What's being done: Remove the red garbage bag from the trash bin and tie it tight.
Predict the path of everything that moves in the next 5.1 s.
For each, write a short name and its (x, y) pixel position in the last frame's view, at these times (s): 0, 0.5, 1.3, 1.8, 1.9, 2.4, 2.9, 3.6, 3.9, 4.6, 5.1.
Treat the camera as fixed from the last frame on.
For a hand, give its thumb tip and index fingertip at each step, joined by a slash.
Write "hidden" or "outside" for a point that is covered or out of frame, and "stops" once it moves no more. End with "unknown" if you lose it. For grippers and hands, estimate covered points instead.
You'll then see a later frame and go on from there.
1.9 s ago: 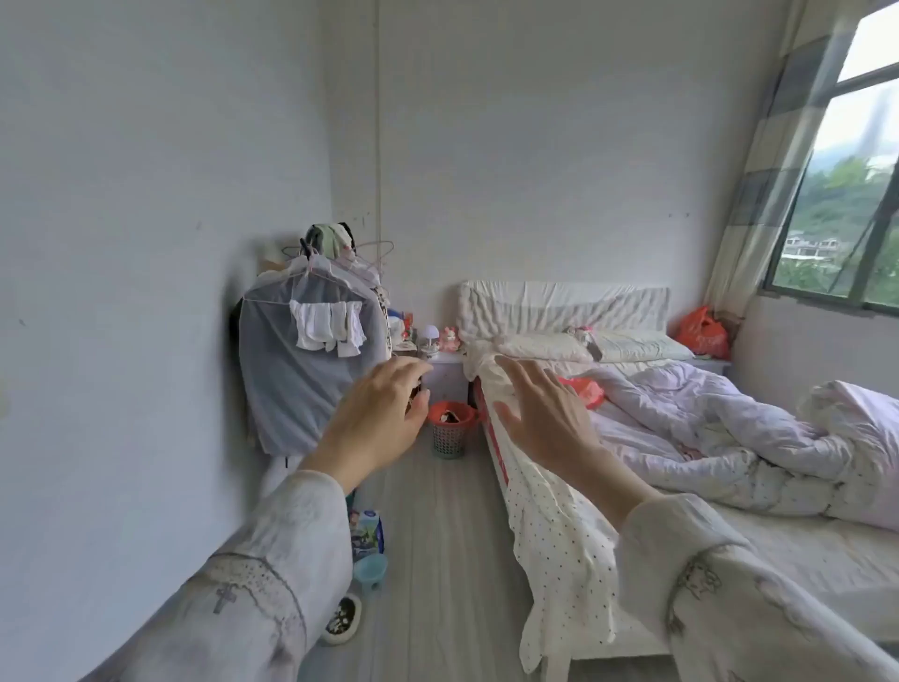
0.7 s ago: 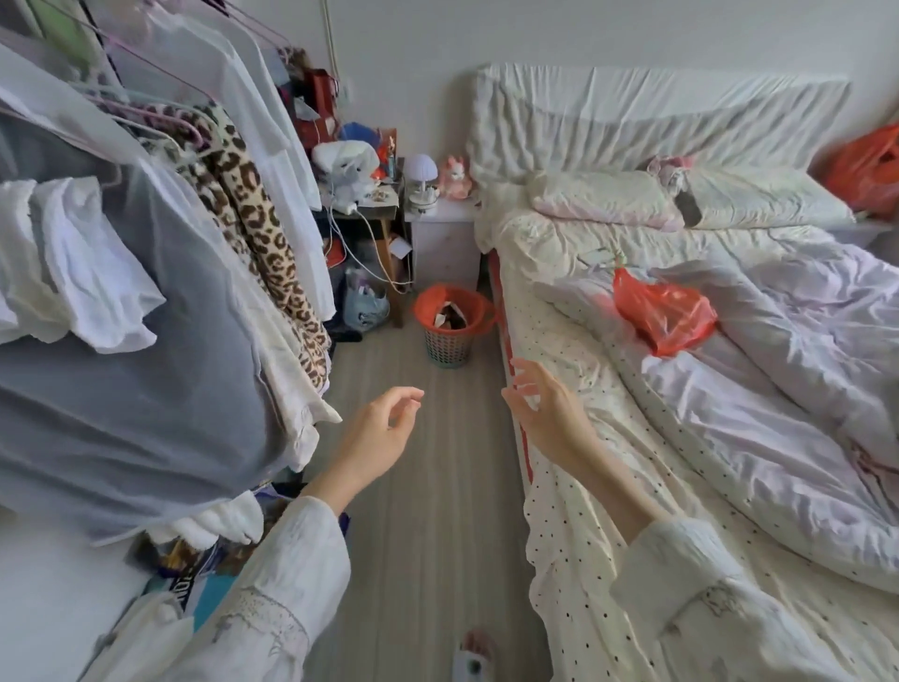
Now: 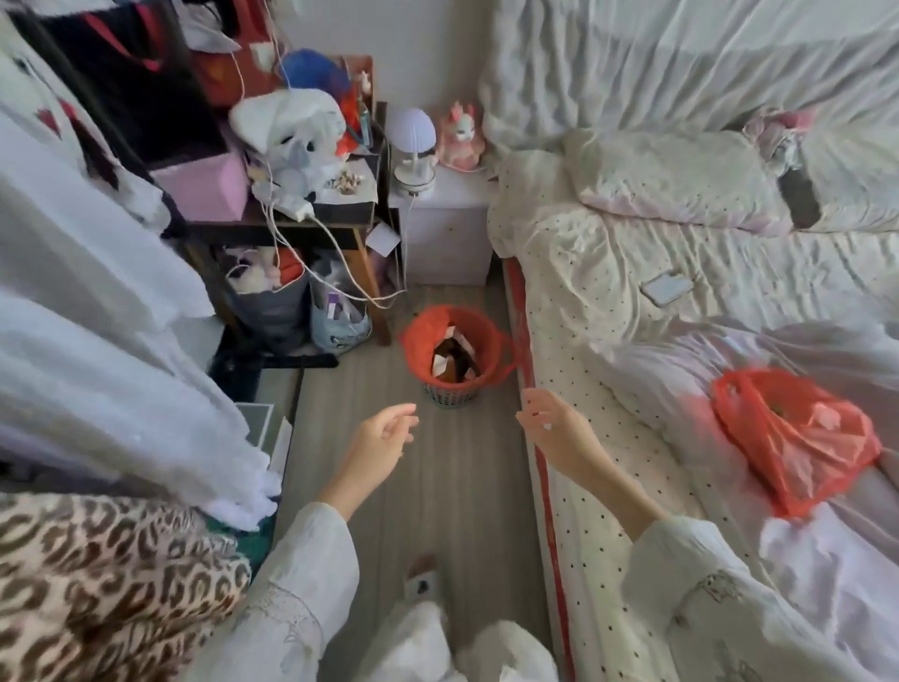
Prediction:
red plastic garbage bag: (454, 349) (454, 349) (452, 339) (449, 333) (447, 331) (442, 317) (445, 309) (447, 299) (446, 280) (435, 239) (397, 321)
left hand: (403, 416)/(415, 404) (417, 340)/(422, 341) (408, 353)/(413, 353) (407, 357)/(401, 359) (407, 356)/(405, 357) (400, 319)/(403, 324) (420, 295)/(417, 312) (442, 287)/(439, 297) (440, 254)/(442, 256) (408, 219)/(412, 210) (375, 282)/(379, 272)
right hand: (518, 409)/(520, 389) (493, 328)/(494, 327) (505, 356)/(499, 364) (492, 345)/(486, 343) (485, 341)/(479, 339) (478, 319)/(473, 330) (483, 312)/(477, 311) (484, 302)/(482, 302) (482, 286)/(479, 284) (471, 228)/(466, 231) (450, 294)/(444, 293)

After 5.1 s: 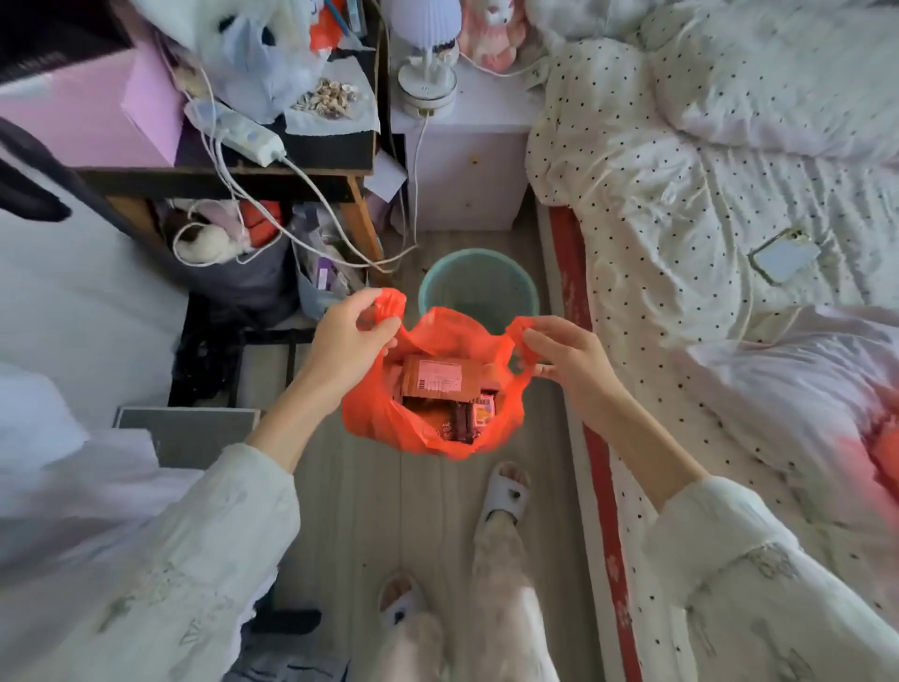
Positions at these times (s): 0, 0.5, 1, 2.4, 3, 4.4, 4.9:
red plastic garbage bag: (435, 385) (453, 470) (465, 453) (457, 463) (458, 453) (460, 459) (457, 461)
left hand: (396, 319)/(400, 295) (422, 424)/(420, 401) (442, 406)/(433, 382) (452, 445)/(436, 402) (465, 437)/(456, 409) (403, 408)/(413, 419) (401, 413)/(409, 425)
right hand: (524, 336)/(511, 329) (510, 436)/(502, 425) (507, 404)/(506, 396) (467, 449)/(480, 410) (494, 416)/(486, 413) (515, 403)/(502, 420) (504, 409)/(499, 418)

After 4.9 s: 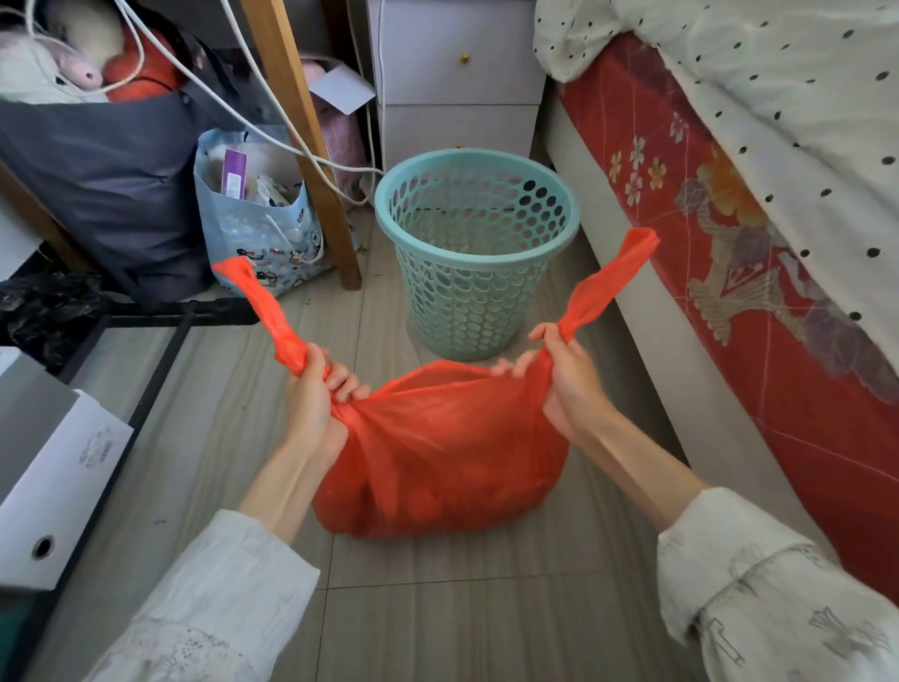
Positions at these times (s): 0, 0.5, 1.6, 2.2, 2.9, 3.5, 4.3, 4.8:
red plastic garbage bag: (441, 449) (445, 472) (447, 473) (442, 462) (443, 468) (466, 491) (462, 501) (465, 514)
left hand: (318, 338)/(329, 358) (389, 361)/(397, 371) (429, 393)/(434, 401) (421, 369)/(426, 352) (355, 328)/(355, 349) (294, 404)/(297, 400) (388, 410)/(413, 417) (396, 383)/(407, 416)
right hand: (540, 324)/(531, 335) (507, 369)/(490, 376) (479, 385)/(475, 391) (491, 357)/(490, 342) (559, 325)/(548, 346) (616, 395)/(608, 395) (545, 404)/(521, 423) (548, 391)/(542, 412)

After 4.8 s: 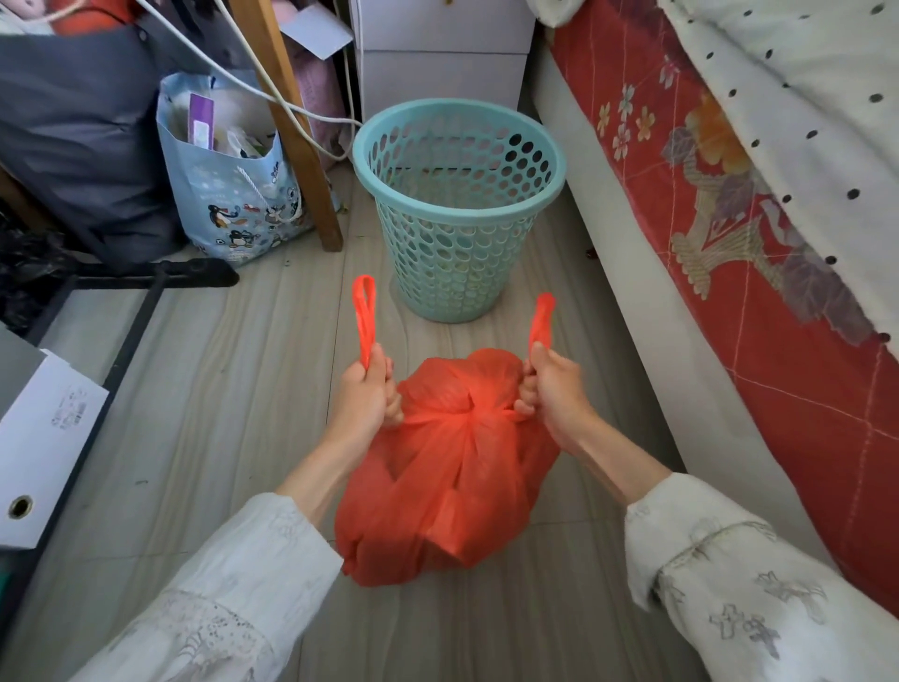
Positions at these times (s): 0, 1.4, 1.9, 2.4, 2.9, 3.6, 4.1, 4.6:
left hand: (377, 337)/(389, 370) (469, 397)/(447, 412) (460, 411)/(469, 399) (454, 413)/(460, 413) (453, 406)/(460, 415) (459, 412)/(443, 419) (442, 400)/(452, 398) (442, 396)/(449, 387)
right hand: (531, 345)/(523, 366) (478, 366)/(477, 390) (481, 367)/(489, 390) (461, 398)/(470, 401) (473, 406)/(467, 382) (462, 400)/(460, 392) (466, 398)/(458, 376) (462, 404)/(467, 380)

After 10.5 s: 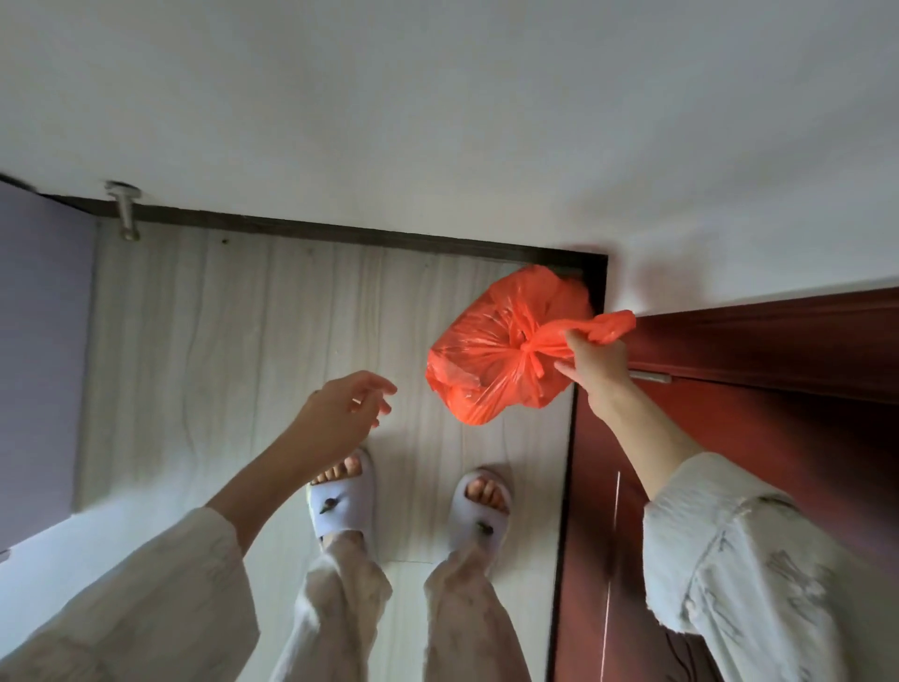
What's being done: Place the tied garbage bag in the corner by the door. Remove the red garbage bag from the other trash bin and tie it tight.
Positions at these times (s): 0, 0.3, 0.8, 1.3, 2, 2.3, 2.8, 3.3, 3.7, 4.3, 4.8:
red plastic garbage bag: (508, 345) (524, 368) (524, 368) hidden hidden hidden hidden hidden hidden hidden hidden
left hand: (376, 391)/(399, 393) (332, 449)/(359, 446) unknown
right hand: (561, 336)/(562, 336) (540, 403)/(533, 394) unknown

